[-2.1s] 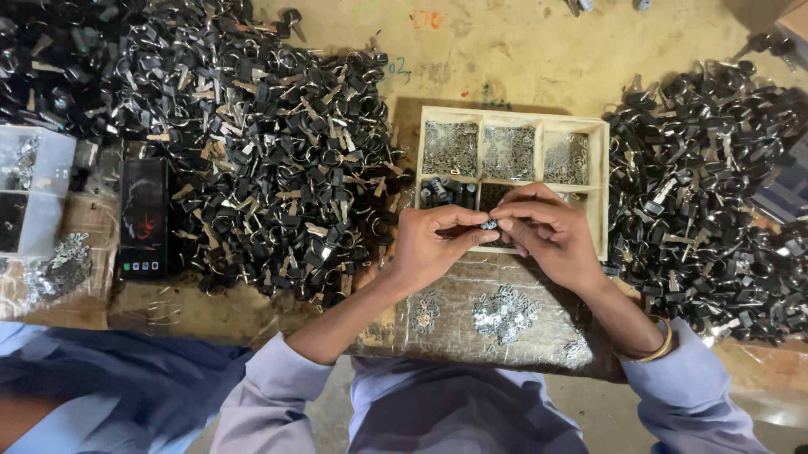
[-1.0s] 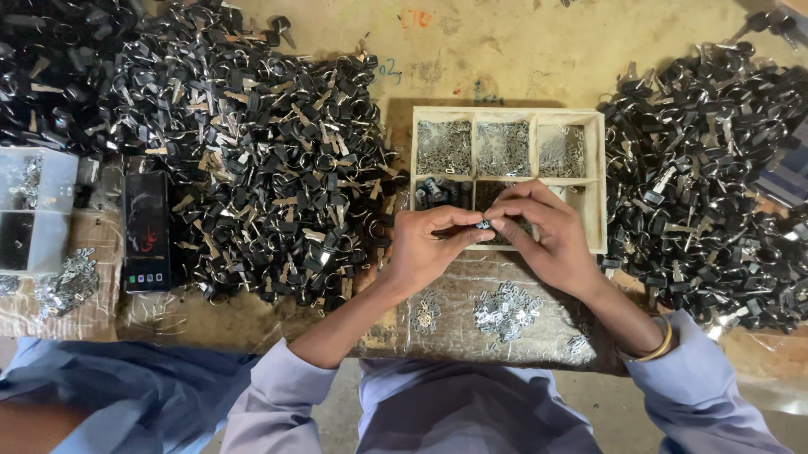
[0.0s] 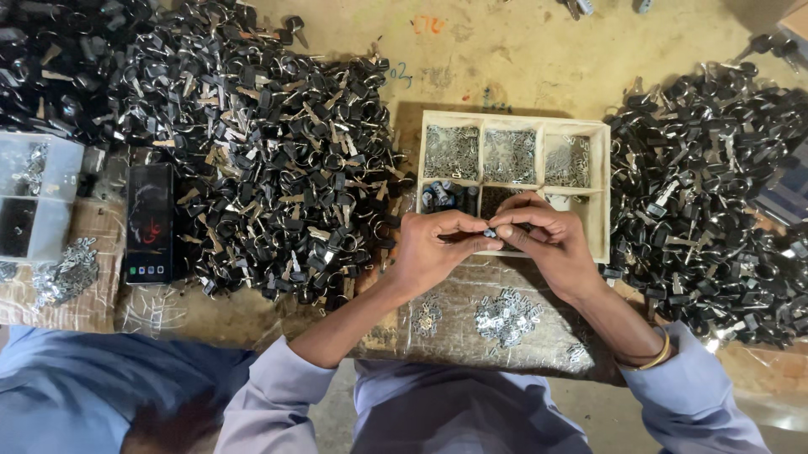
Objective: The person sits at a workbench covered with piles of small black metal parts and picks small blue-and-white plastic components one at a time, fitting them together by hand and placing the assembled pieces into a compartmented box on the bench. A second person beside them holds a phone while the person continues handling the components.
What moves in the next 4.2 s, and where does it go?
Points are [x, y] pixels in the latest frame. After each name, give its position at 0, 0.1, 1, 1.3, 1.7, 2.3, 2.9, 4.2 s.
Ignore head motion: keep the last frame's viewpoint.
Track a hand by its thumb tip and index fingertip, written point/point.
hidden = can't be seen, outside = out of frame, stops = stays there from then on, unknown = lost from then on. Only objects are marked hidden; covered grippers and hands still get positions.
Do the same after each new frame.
right hand: [504, 234]/[495, 222] [504, 233]/[496, 222] [524, 216]/[522, 203] [507, 233]/[498, 221] [519, 222]/[515, 208] [511, 222]/[506, 217] [523, 227]/[504, 203] [522, 217]/[528, 208]

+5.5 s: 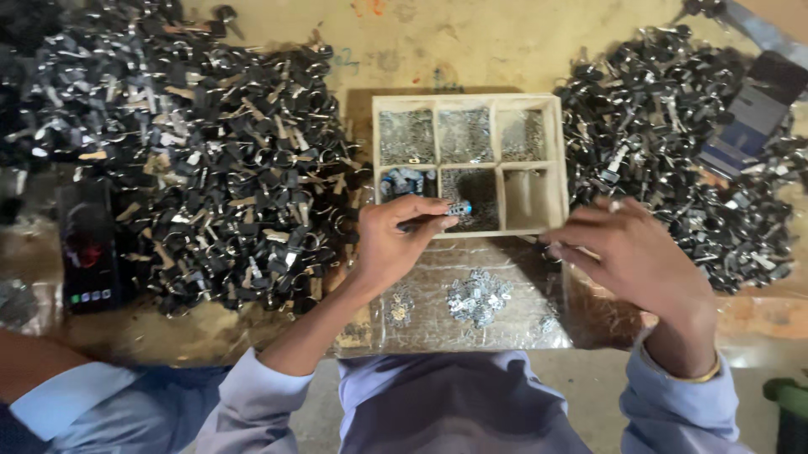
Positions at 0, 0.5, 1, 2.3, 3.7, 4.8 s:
blue and silver lock cylinder on a black key: [458, 209] [454, 227] [421, 345] [419, 354] [416, 350] [453, 352]
left hand: [448, 219]/[445, 205] [444, 242]/[440, 232] [416, 356]/[406, 345] [418, 368]/[407, 352] [416, 363]/[407, 351] [451, 363]/[443, 349]
right hand: [561, 254]/[552, 236] [545, 284]/[556, 262] [505, 306]/[516, 298] [452, 358]/[448, 345] [438, 369]/[439, 335] [471, 360]/[474, 351]

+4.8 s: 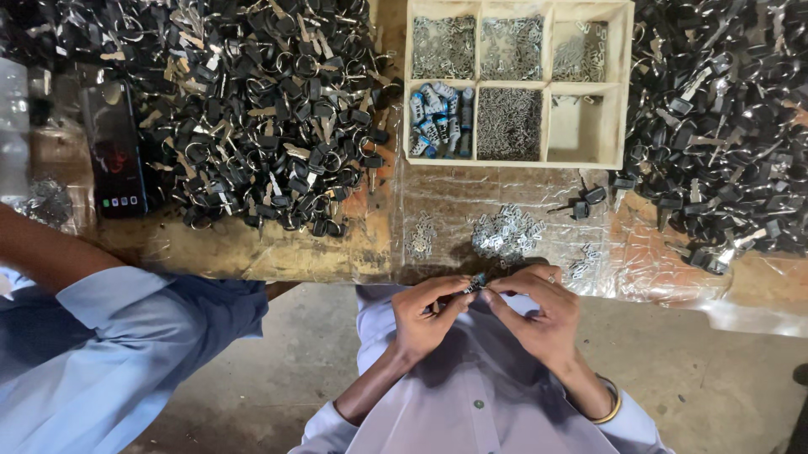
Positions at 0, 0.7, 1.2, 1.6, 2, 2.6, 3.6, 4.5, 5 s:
right hand: [491, 293]/[496, 284] [487, 309]/[488, 296] [499, 301]/[505, 293] [495, 295]/[493, 281] [485, 298]/[490, 283] [495, 295]/[498, 281] [500, 301]/[498, 288] [544, 300]/[541, 286] [542, 310]/[531, 296]

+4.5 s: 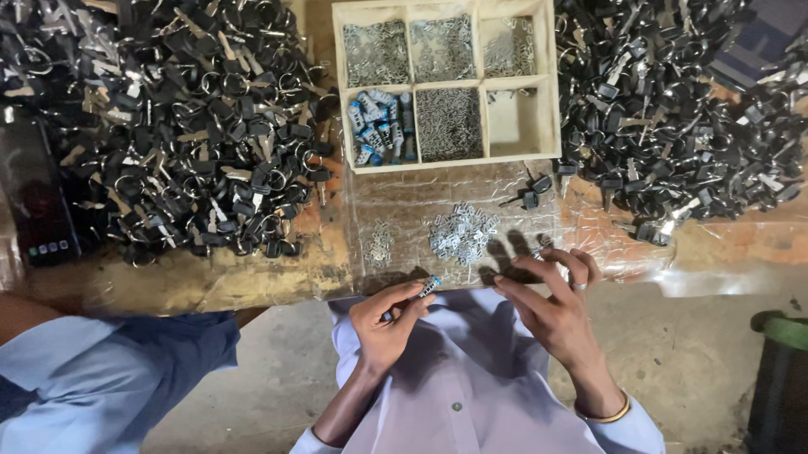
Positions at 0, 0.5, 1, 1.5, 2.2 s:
blue and silver lock cylinder on a black key: [429, 286] [428, 285] [426, 287] [425, 288] [407, 286]
left hand: [426, 301]/[417, 286] [426, 300]/[416, 286] [422, 300]/[415, 286] [415, 302]/[412, 289] [399, 300]/[395, 287]
right hand: [503, 293]/[498, 280] [503, 303]/[490, 292] [443, 299]/[442, 285] [435, 305]/[435, 293] [407, 298]/[389, 285]

